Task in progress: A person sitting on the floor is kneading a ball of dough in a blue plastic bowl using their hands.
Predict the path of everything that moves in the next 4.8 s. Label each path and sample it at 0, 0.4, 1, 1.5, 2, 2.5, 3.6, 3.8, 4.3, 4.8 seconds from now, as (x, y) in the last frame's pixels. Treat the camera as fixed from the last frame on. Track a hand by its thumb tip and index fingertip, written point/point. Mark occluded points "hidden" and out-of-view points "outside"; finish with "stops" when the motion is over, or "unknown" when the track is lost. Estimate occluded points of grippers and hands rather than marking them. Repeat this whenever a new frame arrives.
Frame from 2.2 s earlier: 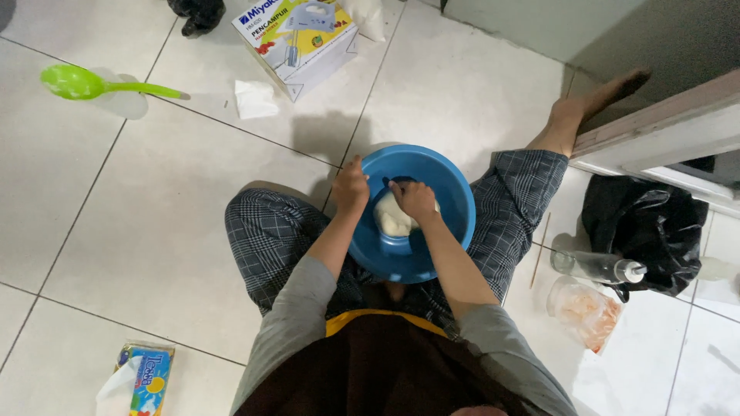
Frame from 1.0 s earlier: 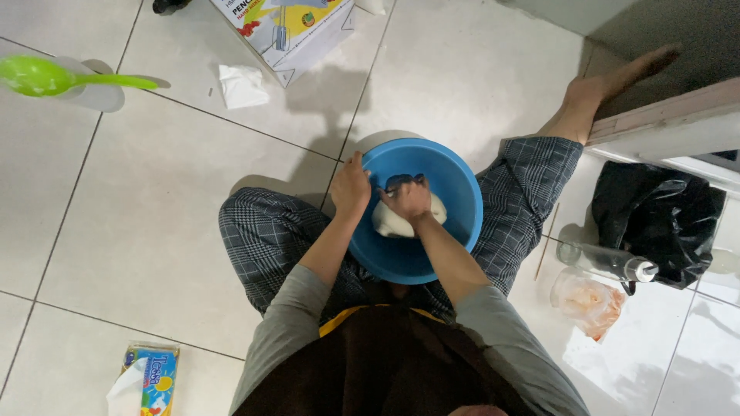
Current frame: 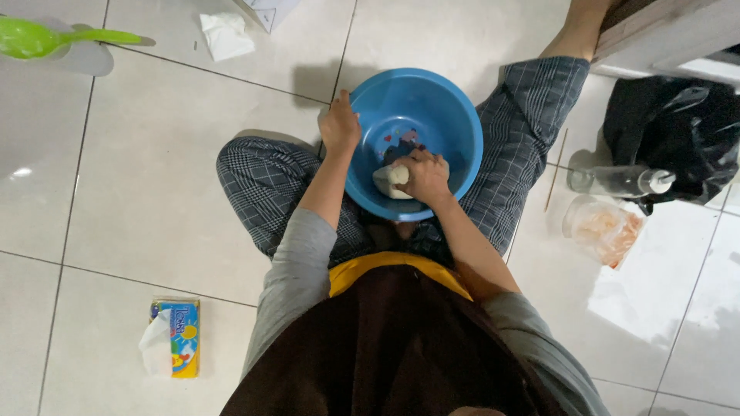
ball of pale dough: (401, 180) (420, 128) (403, 149) (396, 162) (397, 151) (402, 147) (398, 144) (408, 124) (393, 134) (395, 171)
left hand: (355, 114)/(342, 94) (349, 119)/(341, 97) (350, 122)/(345, 105) (351, 124)/(344, 105) (348, 125)/(342, 106) (350, 126)/(341, 107) (346, 127)/(340, 106) (346, 127)/(341, 108) (348, 125)/(340, 109) (353, 123)/(339, 106)
right hand: (397, 186)/(396, 164) (424, 141)/(438, 130) (427, 140)/(423, 128) (393, 179)/(399, 137) (401, 168)/(406, 146) (418, 133)/(418, 123) (405, 166)/(405, 137) (402, 163)/(395, 129) (399, 101)/(400, 104) (375, 178)/(386, 160)

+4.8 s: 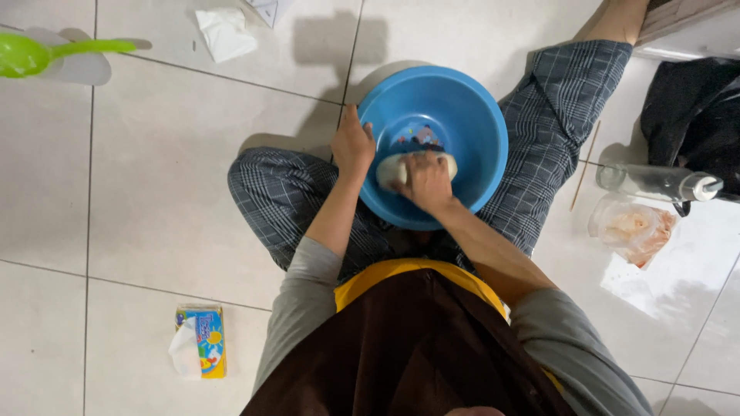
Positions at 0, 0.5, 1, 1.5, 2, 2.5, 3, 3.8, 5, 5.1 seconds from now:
ball of pale dough: (414, 172) (412, 143) (417, 147) (414, 180) (414, 153) (415, 135) (413, 161) (416, 149) (413, 140) (411, 150)
left hand: (366, 123)/(350, 105) (370, 122)/(350, 105) (372, 119)/(357, 104) (369, 109)/(354, 93) (366, 112)/(353, 97) (368, 108)/(353, 93) (364, 105)/(351, 88) (361, 108)/(346, 92) (366, 105)/(352, 85) (367, 103)/(353, 83)
right hand: (393, 181)/(404, 161) (384, 130)/(394, 110) (393, 128)/(406, 121) (412, 203)/(428, 189) (395, 133)/(411, 122) (403, 97)/(411, 93) (410, 179)/(408, 145) (426, 172)/(429, 130) (386, 111)/(400, 109) (386, 126)/(399, 118)

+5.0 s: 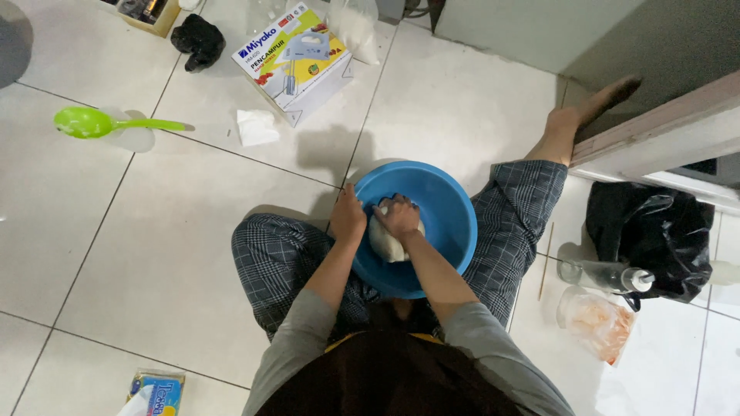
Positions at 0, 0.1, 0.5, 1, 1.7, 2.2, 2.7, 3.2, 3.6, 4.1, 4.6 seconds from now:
ball of pale dough: (393, 235) (391, 242) (400, 259) (402, 244) (406, 230) (401, 220) (403, 234) (404, 246) (401, 236) (399, 245) (402, 253)
right hand: (373, 208)/(384, 209) (372, 219)/(382, 215) (393, 260)/(406, 244) (394, 255)/(398, 245) (371, 242)/(378, 220) (366, 208)/(379, 201) (384, 227)/(382, 220) (399, 254)/(409, 240) (398, 241)/(406, 219) (373, 230)/(372, 209) (386, 236)/(391, 229)

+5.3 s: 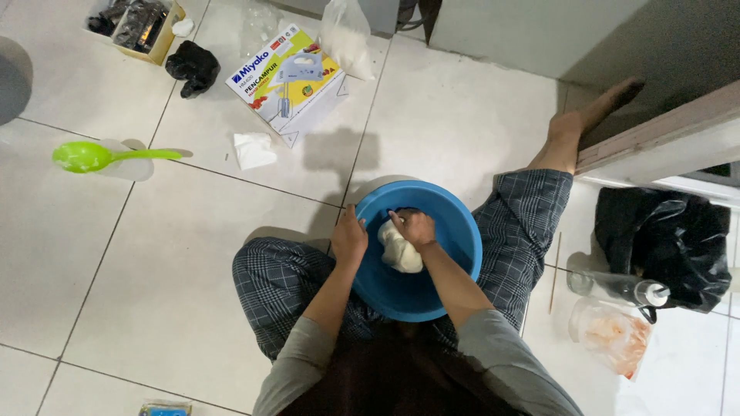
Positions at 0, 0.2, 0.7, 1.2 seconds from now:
ball of pale dough: (400, 246) (402, 253) (409, 278) (410, 243)
right hand: (389, 213)/(396, 217) (387, 224)/(398, 222) (398, 278)/(413, 260) (406, 272)/(407, 264)

